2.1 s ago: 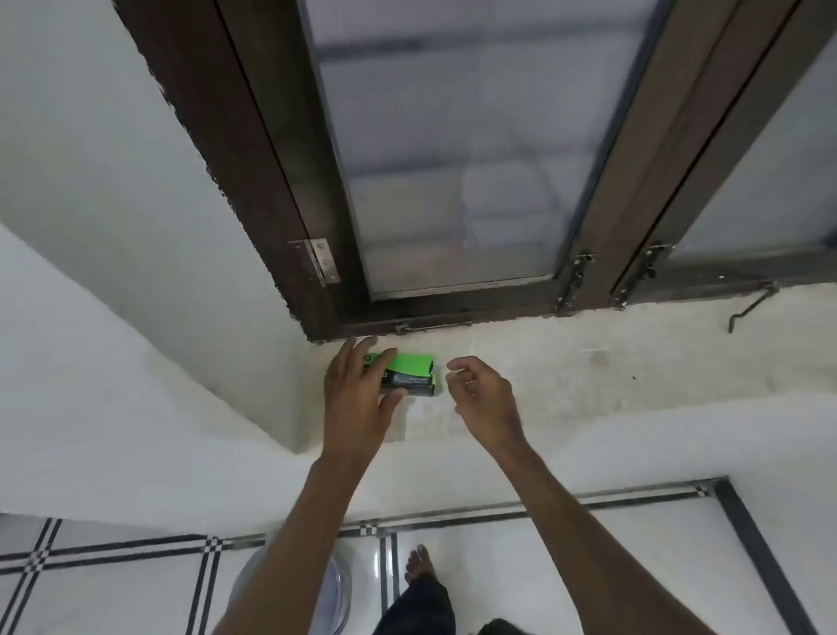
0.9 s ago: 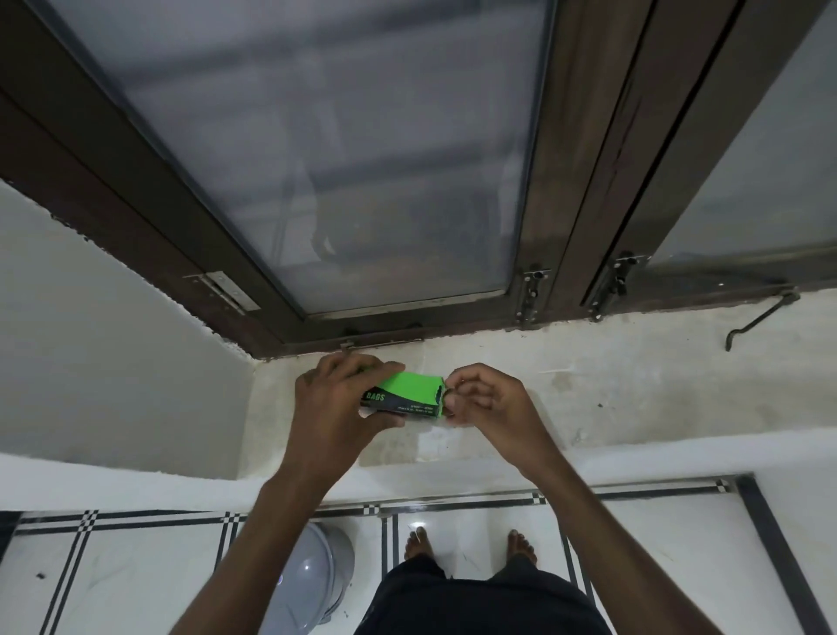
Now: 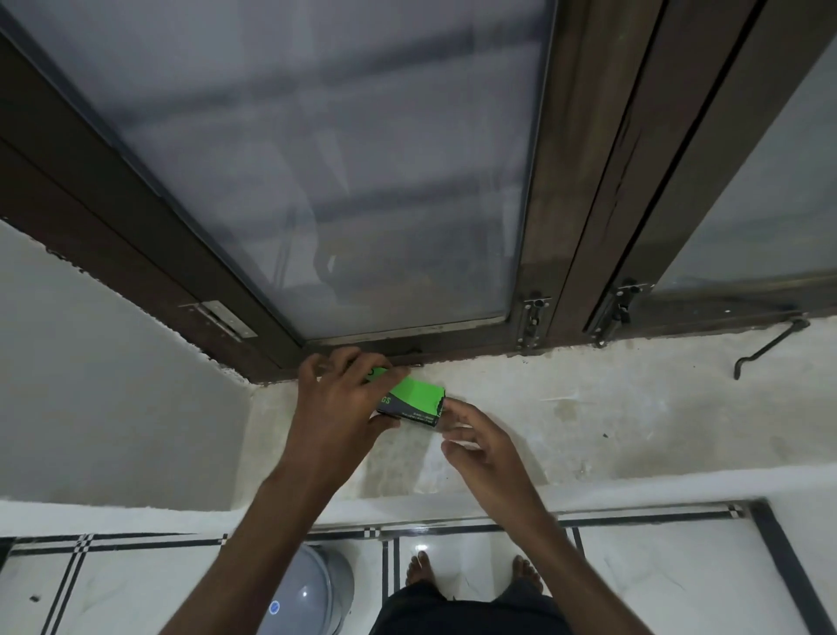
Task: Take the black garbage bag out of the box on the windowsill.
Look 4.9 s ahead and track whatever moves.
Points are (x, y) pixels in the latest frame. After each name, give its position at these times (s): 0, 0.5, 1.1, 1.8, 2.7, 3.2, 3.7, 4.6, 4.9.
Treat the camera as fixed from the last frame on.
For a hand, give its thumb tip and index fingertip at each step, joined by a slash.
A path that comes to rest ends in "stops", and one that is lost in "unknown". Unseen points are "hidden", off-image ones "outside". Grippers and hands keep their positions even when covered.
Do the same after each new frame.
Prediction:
green and black garbage bag box: (396, 394) (405, 395) (410, 400) (405, 404) (416, 400) (368, 407) (344, 414) stops
roll of black garbage bags: hidden hidden hidden (459, 411) (469, 410) (464, 419) (460, 430) (492, 418) (482, 405)
single black garbage bag: hidden hidden hidden hidden hidden hidden hidden (524, 432) (548, 401)
left hand: (387, 425)/(395, 370) (395, 429)/(403, 372) (392, 437)/(406, 380) (396, 439)/(405, 383) (405, 430)/(415, 375) (379, 436)/(379, 387) (382, 431)/(382, 406) (506, 392)/(508, 390) (488, 398)/(508, 397)
right hand: (448, 444)/(440, 401) (449, 424)/(439, 405) (450, 432)/(460, 415) (447, 424)/(464, 407) (462, 418)/(481, 400) (518, 426)/(529, 407) (467, 464)/(450, 405) (537, 418)/(536, 430) (589, 393)/(613, 409)

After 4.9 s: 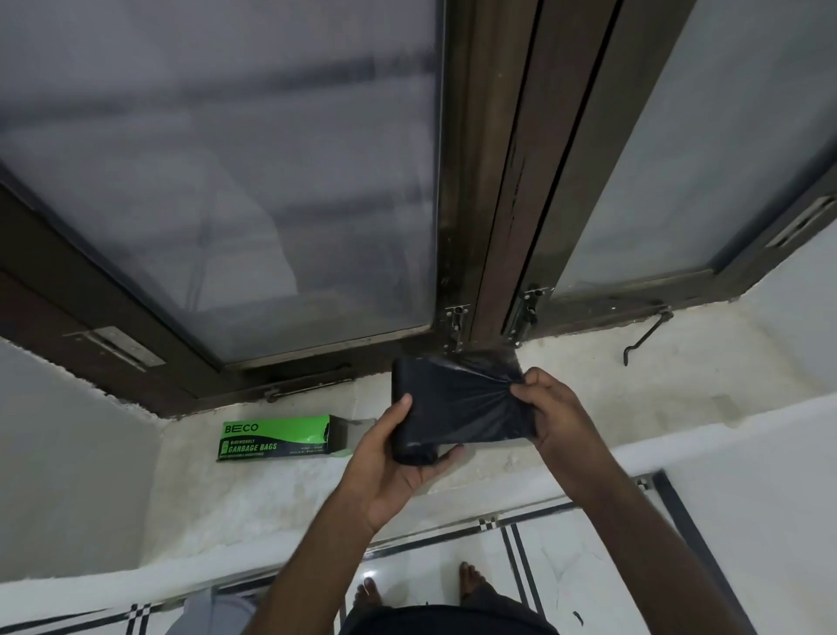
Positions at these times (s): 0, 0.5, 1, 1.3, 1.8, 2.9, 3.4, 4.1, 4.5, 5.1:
roll of black garbage bags: (413, 411) (391, 417) (383, 443) (415, 438) (399, 441) (418, 430) (426, 440) (402, 428) (387, 429) (383, 436)
single black garbage bag: (473, 399) (486, 401) (466, 430) (483, 425) (506, 401) (526, 384) (524, 412) stops
left hand: (418, 403)/(438, 401) (417, 413)/(423, 392) (422, 420)/(415, 408) (451, 411)/(444, 400) (417, 411)/(428, 405) (452, 415)/(434, 396) (411, 392)/(438, 400) (418, 406)/(422, 399) (413, 405)/(410, 393) (419, 420)/(409, 404)
right hand: (508, 388)/(528, 400) (574, 380)/(598, 382) (574, 371)/(571, 361) (463, 433)/(455, 382) (522, 377)/(530, 377) (496, 375)/(490, 351) (460, 401)/(467, 406) (504, 386)/(509, 387) (497, 380)/(508, 375) (525, 376)/(538, 371)

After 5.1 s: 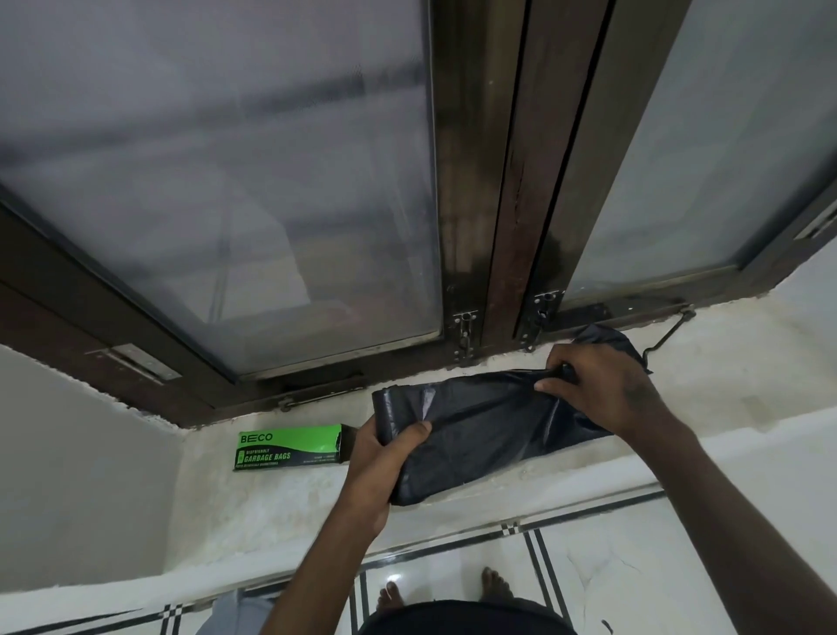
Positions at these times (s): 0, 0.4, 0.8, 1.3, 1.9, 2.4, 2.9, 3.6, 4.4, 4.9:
roll of black garbage bags: (394, 445) (399, 445) (399, 446) (404, 441) (405, 437) (405, 437) (395, 431) (391, 431) (383, 421) (389, 416)
single black garbage bag: (538, 415) (566, 432) (568, 429) (565, 425) (559, 423) (558, 424) (556, 423) (546, 451) (543, 456) (552, 451)
left hand: (429, 428)/(420, 413) (430, 432)/(427, 414) (431, 437)/(423, 417) (434, 437)/(429, 414) (439, 433)/(427, 410) (439, 437)/(428, 409) (425, 414)/(413, 400) (426, 418)/(396, 393) (415, 406)/(391, 387) (425, 407)/(398, 386)
right hand: (538, 382)/(551, 377) (444, 436)/(435, 386) (449, 426)/(463, 429) (461, 412)/(463, 415) (463, 405)/(457, 407) (464, 405)/(455, 404) (453, 399)/(451, 400) (445, 409)/(466, 419) (431, 388)/(436, 402) (441, 427)/(461, 427)

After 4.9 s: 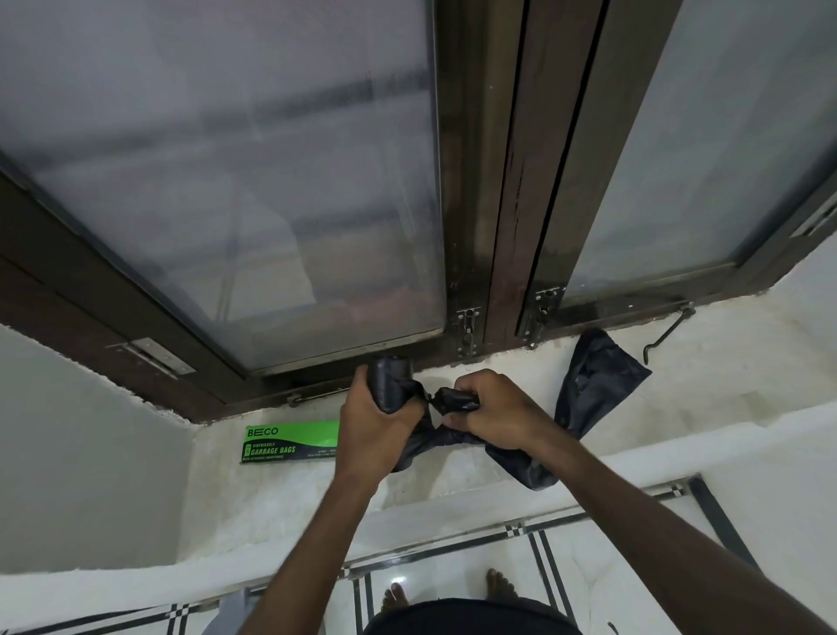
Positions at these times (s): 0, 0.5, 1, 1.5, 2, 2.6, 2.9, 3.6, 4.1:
roll of black garbage bags: (395, 408) (403, 414) (401, 418) (398, 420) (420, 426) (395, 424) (398, 425) (391, 424) (363, 393)
single black garbage bag: (553, 443) (564, 447) (553, 459) (551, 455) (555, 444) (554, 435) (554, 438) (537, 443) (537, 443)
left hand: (429, 400)/(403, 380) (438, 405)/(412, 378) (439, 405)/(415, 382) (432, 404)/(410, 382) (451, 421)/(432, 390) (414, 391)/(406, 385) (412, 389)/(412, 388) (388, 380)/(404, 385) (384, 383)/(374, 369)
right hand: (445, 421)/(465, 420) (489, 411)/(479, 399) (452, 403)/(456, 393) (449, 388)/(446, 391) (456, 393)/(450, 398) (445, 386)/(456, 369) (456, 374)/(479, 355) (446, 403)/(453, 408) (385, 397)/(367, 405)

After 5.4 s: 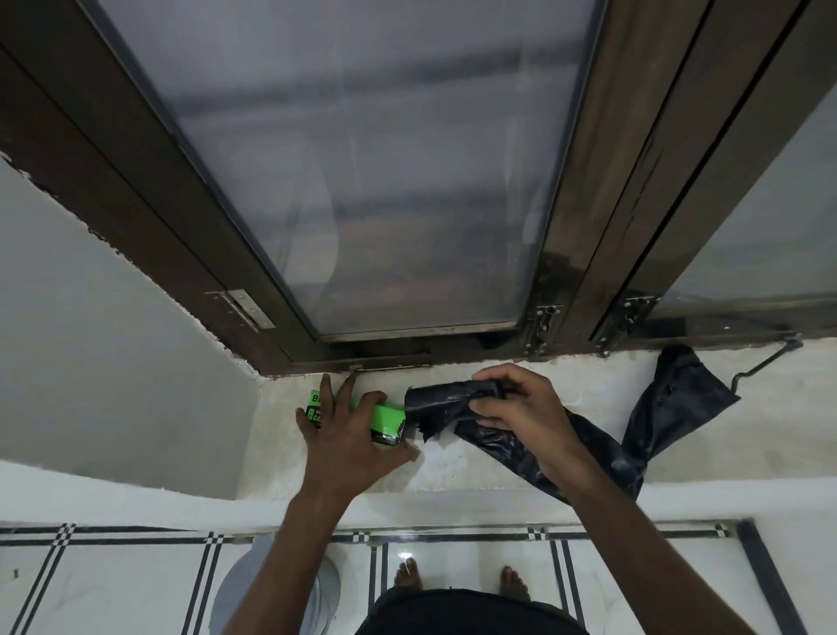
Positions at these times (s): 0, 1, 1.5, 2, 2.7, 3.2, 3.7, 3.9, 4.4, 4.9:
green and black garbage bag box: (356, 416) (368, 424) (364, 417) (370, 421) (370, 421) (376, 429) (375, 433) (368, 433) (334, 431) (312, 420)
roll of black garbage bags: (455, 403) (437, 418) (411, 413) hidden hidden hidden hidden hidden hidden hidden
left hand: (415, 450)/(383, 399) (393, 449)/(391, 397) (385, 441)/(381, 392) (396, 444)/(391, 397) (393, 445)/(388, 398) (400, 453)/(395, 403) (388, 456)/(391, 399) (381, 455)/(380, 399) (353, 450)/(355, 398) (367, 439)/(357, 372)
right hand: (471, 408)/(473, 383) (447, 422)/(456, 393) (430, 428)/(430, 367) (422, 413)/(427, 396) (430, 403)/(443, 381) (427, 427)/(428, 415) (419, 443)/(423, 417) (414, 436)/(417, 413) (398, 448)/(385, 416) (501, 411)/(481, 388)

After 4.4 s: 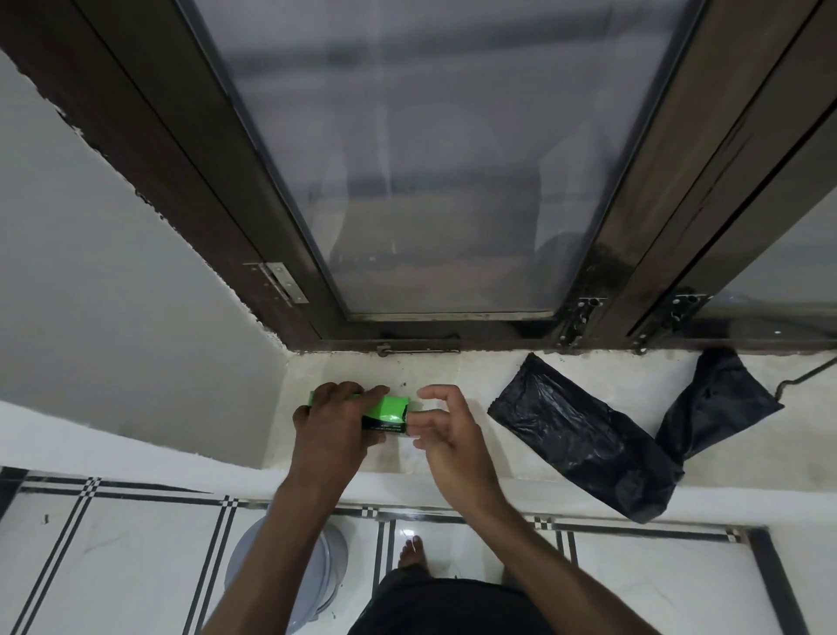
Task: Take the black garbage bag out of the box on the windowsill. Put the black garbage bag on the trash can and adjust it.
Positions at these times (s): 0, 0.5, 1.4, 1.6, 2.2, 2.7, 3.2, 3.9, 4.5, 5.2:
green and black garbage bag box: (360, 410) (339, 397) (347, 397) stops
single black garbage bag: (641, 456) (641, 456) (618, 490) (572, 532) outside outside outside outside outside outside
left hand: (379, 430)/(383, 378) (395, 420)/(388, 352) (698, 500)/(694, 492) (623, 588)/(618, 592) outside outside outside outside outside outside
right hand: (426, 432)/(414, 399) (535, 403)/(517, 378) (692, 520)/(717, 512) (629, 630)/(627, 615) outside outside outside outside outside outside

